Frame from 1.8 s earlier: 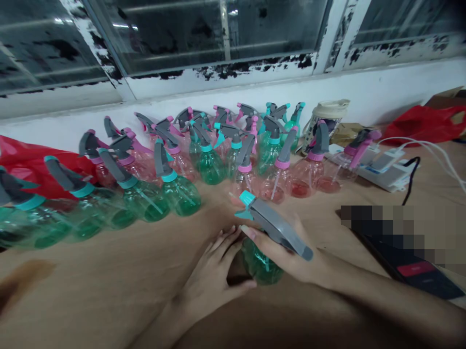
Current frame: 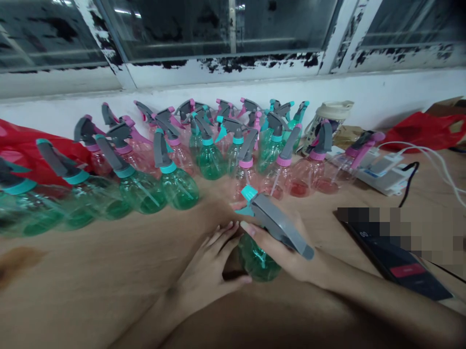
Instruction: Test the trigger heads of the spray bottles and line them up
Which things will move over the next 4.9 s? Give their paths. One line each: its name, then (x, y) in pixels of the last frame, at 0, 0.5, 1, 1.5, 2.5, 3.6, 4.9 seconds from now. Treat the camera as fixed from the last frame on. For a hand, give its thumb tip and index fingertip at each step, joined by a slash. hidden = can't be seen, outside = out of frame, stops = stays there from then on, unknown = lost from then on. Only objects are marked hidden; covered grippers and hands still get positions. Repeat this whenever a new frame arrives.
green spray bottle with grey and teal trigger head: (264, 240) (264, 242) (264, 242) (264, 242) (265, 248) (236, 227) (208, 180)
left hand: (249, 280)/(243, 235) (248, 279)/(244, 234) (249, 280)/(244, 234) (249, 280)/(244, 235) (252, 285)/(246, 233) (232, 254)/(222, 220) (198, 220)/(199, 220)
right hand: (246, 229)/(243, 220) (246, 227)/(247, 219) (247, 228)/(246, 222) (248, 227)/(246, 220) (246, 242)/(252, 203) (228, 242)/(238, 210) (199, 182)/(216, 167)

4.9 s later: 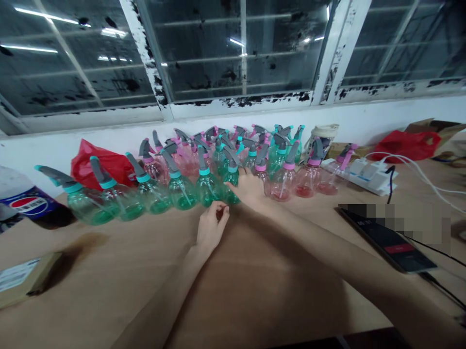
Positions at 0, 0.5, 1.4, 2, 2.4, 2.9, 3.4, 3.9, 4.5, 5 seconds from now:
pink spray bottle with grey and pink trigger head: (261, 173) (261, 173) (277, 220) (292, 232) (286, 220) (272, 215) (271, 209) stops
left hand: (226, 209)/(226, 210) (228, 209)/(227, 210) (267, 242)/(260, 216) (283, 266)/(272, 226) (252, 228)/(254, 216) (235, 214)/(244, 218) (240, 219)/(242, 217) (240, 224)/(243, 213) stops
right hand: (226, 181)/(238, 171) (262, 178)/(270, 175) (281, 238)/(269, 211) (265, 225)/(263, 209) (261, 206)/(255, 203) (257, 208)/(259, 208) (256, 205)/(253, 205) (256, 206)/(249, 202) (256, 204)/(258, 206) (257, 205)/(256, 207)

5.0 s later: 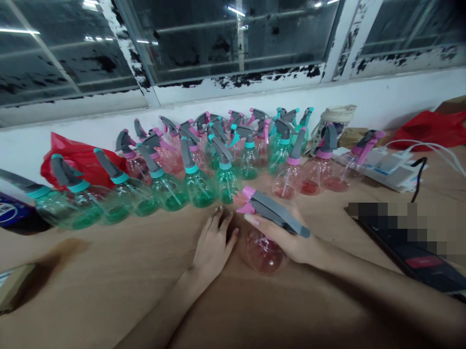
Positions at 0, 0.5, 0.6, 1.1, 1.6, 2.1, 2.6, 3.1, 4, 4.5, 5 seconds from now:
pink spray bottle with grey and pink trigger head: (267, 238) (268, 239) (267, 239) (268, 238) (268, 237) (269, 237) (269, 237) (271, 236) (275, 241) (274, 223) (261, 182)
right hand: (249, 220)/(248, 221) (249, 217)/(253, 225) (249, 217)/(257, 225) (251, 219)/(256, 224) (250, 216)/(248, 219) (250, 219)/(255, 220) (250, 218)/(249, 215) (253, 217)/(262, 223) (265, 258)/(253, 190) (276, 227)/(278, 206) (255, 181)/(269, 165)

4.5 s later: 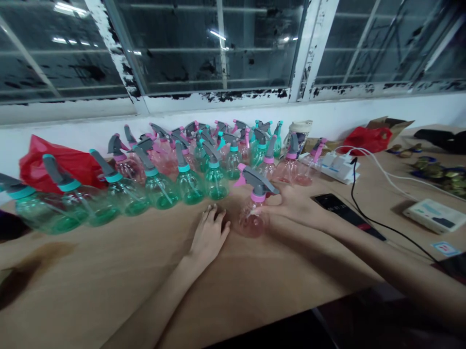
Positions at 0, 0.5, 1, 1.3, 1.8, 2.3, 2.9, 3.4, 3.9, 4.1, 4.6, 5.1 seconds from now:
pink spray bottle with grey and pink trigger head: (255, 207) (244, 178) (240, 171) stops
pink spray bottle with grey and pink trigger head: (268, 165) (268, 165) (268, 165) (268, 165) (269, 168) (275, 179) (267, 230) (271, 229) (263, 210) (260, 202) (256, 197) (249, 192)
left hand: (226, 222)/(224, 212) (226, 222)/(224, 212) (226, 221)/(225, 212) (226, 222)/(225, 212) (226, 221)/(224, 212) (237, 225)/(232, 213) (262, 260)/(252, 218) (276, 277)/(261, 225) (236, 227)/(232, 212) (236, 230)/(232, 216) (236, 231)/(234, 216) (234, 232)/(238, 219)
right hand: (256, 208)/(257, 194) (239, 178)/(249, 165) (237, 171)/(246, 164) (244, 170)/(252, 166) (264, 163)/(277, 159) (266, 181)/(277, 174) (267, 253)/(263, 222) (259, 222)/(253, 211) unknown

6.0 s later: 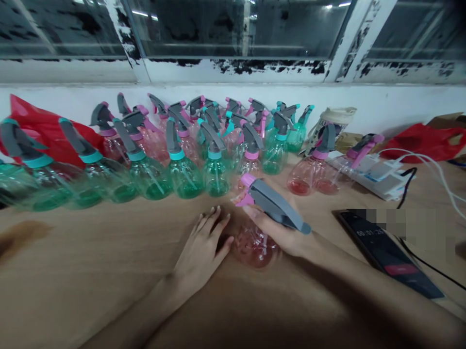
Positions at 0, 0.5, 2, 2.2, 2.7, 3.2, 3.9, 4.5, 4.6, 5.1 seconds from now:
right hand: (249, 213)/(247, 208) (242, 213)/(245, 209) (247, 211)/(249, 210) (247, 209)/(250, 207) (247, 212)/(255, 211) (245, 209)/(258, 213) (249, 211)/(247, 204) (247, 208)/(255, 211) (247, 207)/(255, 212) (246, 211)/(245, 203)

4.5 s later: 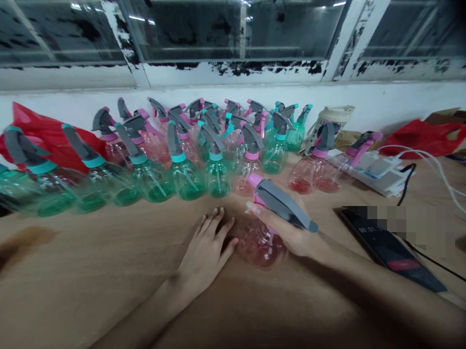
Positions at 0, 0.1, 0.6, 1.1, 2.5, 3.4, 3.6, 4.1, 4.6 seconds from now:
pink spray bottle with grey and pink trigger head: (264, 231) (264, 231) (263, 228) (264, 231) (261, 237) (298, 203) (295, 189) (286, 169) (282, 163)
right hand: (249, 207)/(258, 211) (250, 207)/(258, 211) (248, 210)/(248, 202) (250, 207)/(246, 206) (239, 245)/(259, 238) (296, 214)/(300, 190) (291, 196)/(301, 176) (282, 172)/(291, 166) (284, 173)/(295, 157)

